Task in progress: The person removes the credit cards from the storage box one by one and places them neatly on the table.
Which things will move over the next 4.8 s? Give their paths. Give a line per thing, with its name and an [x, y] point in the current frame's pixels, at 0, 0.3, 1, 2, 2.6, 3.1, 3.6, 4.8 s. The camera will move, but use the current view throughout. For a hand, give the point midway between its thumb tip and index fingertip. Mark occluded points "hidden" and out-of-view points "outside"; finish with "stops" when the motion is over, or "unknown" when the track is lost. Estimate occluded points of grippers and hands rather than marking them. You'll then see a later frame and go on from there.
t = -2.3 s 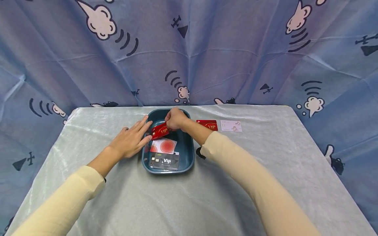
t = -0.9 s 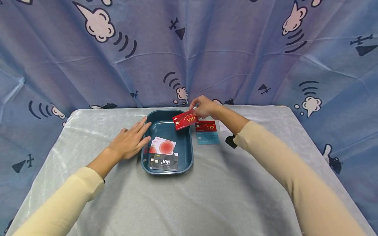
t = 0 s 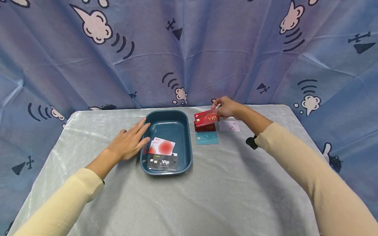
red VIP card: [207, 118] [214, 122] [225, 131] [230, 137] stops
right hand: [221, 112] [227, 116] [237, 126] [244, 132] [234, 123] [210, 117] [192, 119] [174, 137]

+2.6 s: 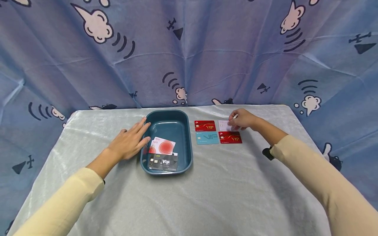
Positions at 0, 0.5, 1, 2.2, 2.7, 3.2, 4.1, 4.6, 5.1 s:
right hand: [234, 123] [211, 116] [193, 118] [174, 137] [171, 138] [170, 136] [169, 133] [168, 135] [170, 140]

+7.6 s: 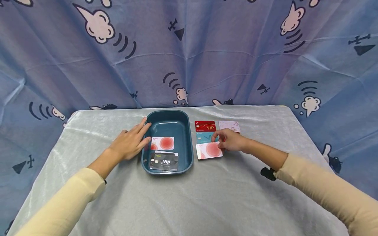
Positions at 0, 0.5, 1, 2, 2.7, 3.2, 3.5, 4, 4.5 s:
right hand: [221, 145] [222, 148] [222, 147] [186, 129] [177, 134] [176, 134] [176, 134] [172, 134] [173, 132]

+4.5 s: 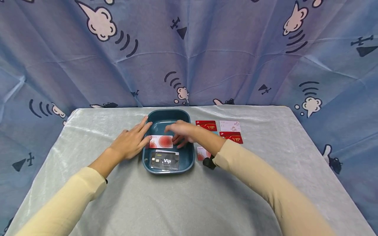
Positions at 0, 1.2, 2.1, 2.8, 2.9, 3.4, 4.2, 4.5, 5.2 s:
white card with red circles: [161, 142] [157, 143] [157, 144] [166, 140] [168, 140] [177, 140] [204, 137] [216, 135] [233, 146]
right hand: [174, 131] [167, 134] [166, 141] [173, 135] [174, 134] [183, 134] [211, 130] [223, 128] [239, 140]

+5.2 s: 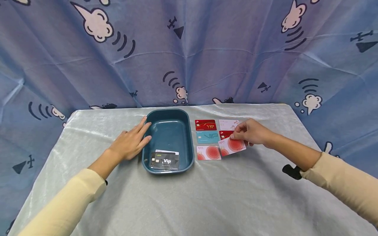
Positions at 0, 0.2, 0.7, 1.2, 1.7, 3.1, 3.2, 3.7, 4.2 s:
right hand: [238, 139] [241, 141] [242, 144] [245, 146] [245, 146] [184, 144] [182, 145] [173, 152] [171, 151]

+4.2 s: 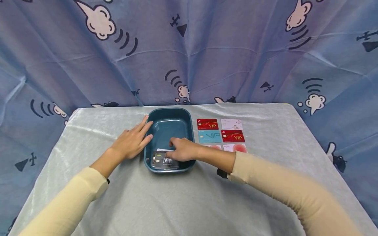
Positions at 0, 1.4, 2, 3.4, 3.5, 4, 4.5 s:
black card with white Vip lettering: [165, 160] [163, 160] [163, 159] [181, 150] [184, 150] [195, 149] [205, 155]
right hand: [173, 151] [172, 145] [172, 149] [193, 144] [196, 143] [209, 142] [217, 148]

